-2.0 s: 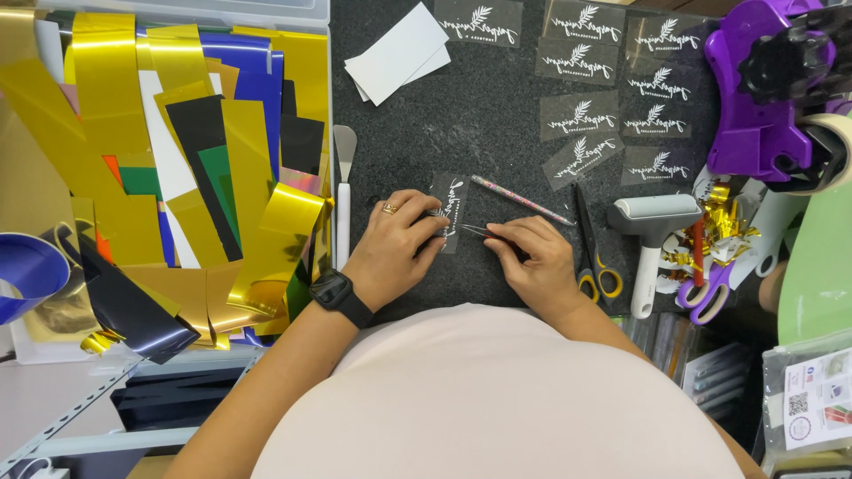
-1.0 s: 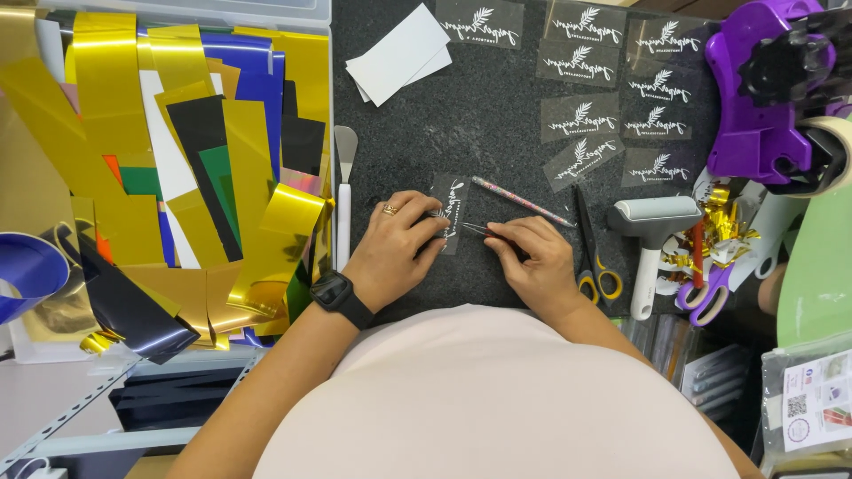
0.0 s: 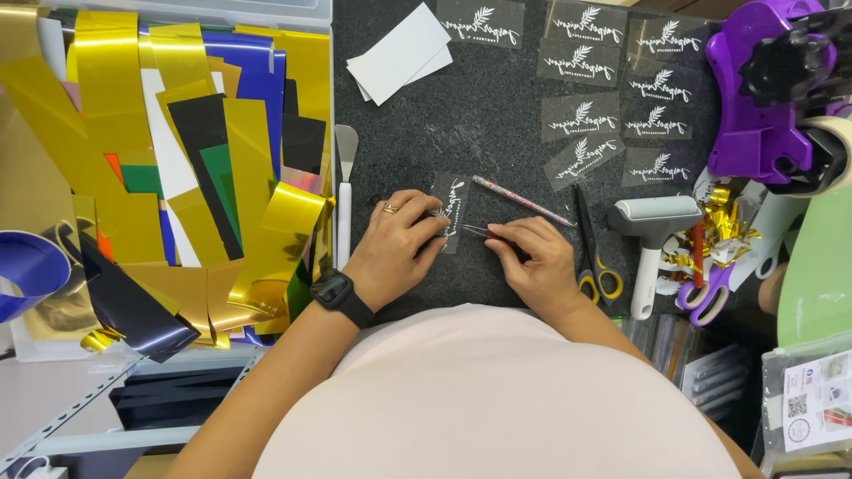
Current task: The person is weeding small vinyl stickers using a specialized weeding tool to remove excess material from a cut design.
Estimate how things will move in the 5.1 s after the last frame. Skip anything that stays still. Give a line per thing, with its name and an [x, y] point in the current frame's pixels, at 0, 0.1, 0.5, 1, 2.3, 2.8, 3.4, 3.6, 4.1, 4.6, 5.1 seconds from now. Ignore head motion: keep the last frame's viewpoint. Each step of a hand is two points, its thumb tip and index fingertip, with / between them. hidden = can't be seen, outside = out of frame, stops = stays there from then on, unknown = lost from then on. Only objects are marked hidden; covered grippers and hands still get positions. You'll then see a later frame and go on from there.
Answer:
red curved tweezers: [503, 237] [504, 237] [503, 236] [503, 236] [503, 238] [504, 238] [511, 233] [508, 235] [506, 235] [506, 234] [522, 224]
left hand: [447, 237]/[448, 224] [446, 238]/[448, 223] [447, 237]/[448, 223] [447, 238]/[449, 223] [444, 238]/[451, 228] [445, 238]/[453, 226] [447, 238]/[452, 226] [446, 237]/[451, 218] [446, 238]/[444, 224] [446, 238]/[445, 224] [420, 216]/[437, 220]
right hand: [488, 235]/[487, 226] [489, 236]/[487, 226] [488, 235]/[487, 226] [488, 234]/[487, 224] [487, 234]/[486, 225] [488, 234]/[487, 225] [493, 232]/[496, 220] [492, 232]/[492, 220] [489, 232]/[489, 222] [490, 232]/[490, 222] [510, 224]/[514, 211]

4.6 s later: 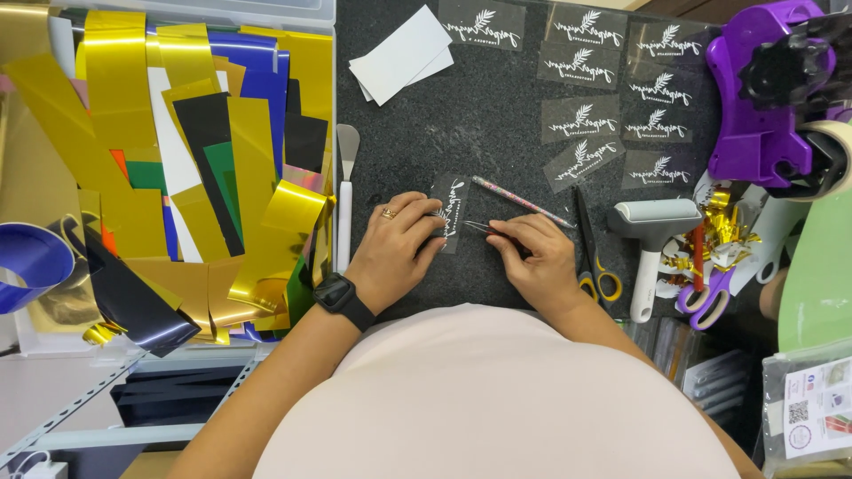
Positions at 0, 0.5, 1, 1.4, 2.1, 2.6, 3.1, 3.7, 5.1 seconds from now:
red curved tweezers: [505, 234] [521, 224] [541, 239] [570, 218] [572, 223] stops
pink patterned weeding pen: [522, 201] [522, 201] [522, 201] [534, 193] [539, 105] [541, 92] [520, 209] [503, 237] [503, 237]
left hand: [445, 238]/[444, 224] [420, 216]/[437, 220] [408, 241]/[425, 232] [448, 249]/[431, 206] [451, 248]/[443, 230] [448, 244]/[443, 230] [442, 242]/[440, 230] stops
right hand: [490, 232]/[489, 223] [510, 225]/[513, 212] [530, 236]/[534, 224] [568, 222]/[573, 204] [542, 147]/[556, 124] [554, 105]/[562, 98] [486, 187]/[488, 172] [451, 215]/[457, 223] [448, 217]/[452, 221]

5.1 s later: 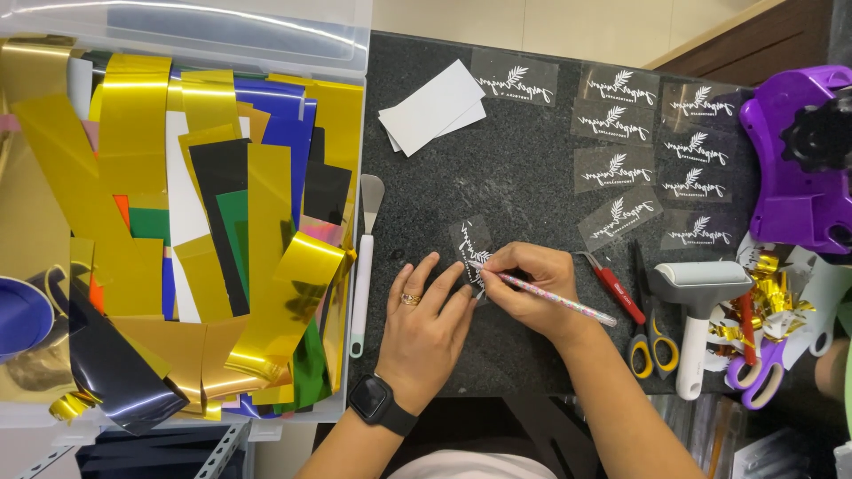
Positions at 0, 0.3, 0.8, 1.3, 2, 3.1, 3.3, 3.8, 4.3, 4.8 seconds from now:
pink patterned weeding pen: [547, 295] [548, 296] [547, 293] [550, 289] [560, 281] stops
left hand: [471, 301]/[472, 288] [473, 301]/[472, 288] [471, 301]/[472, 290] [472, 297]/[468, 291] [469, 295]/[464, 267] stops

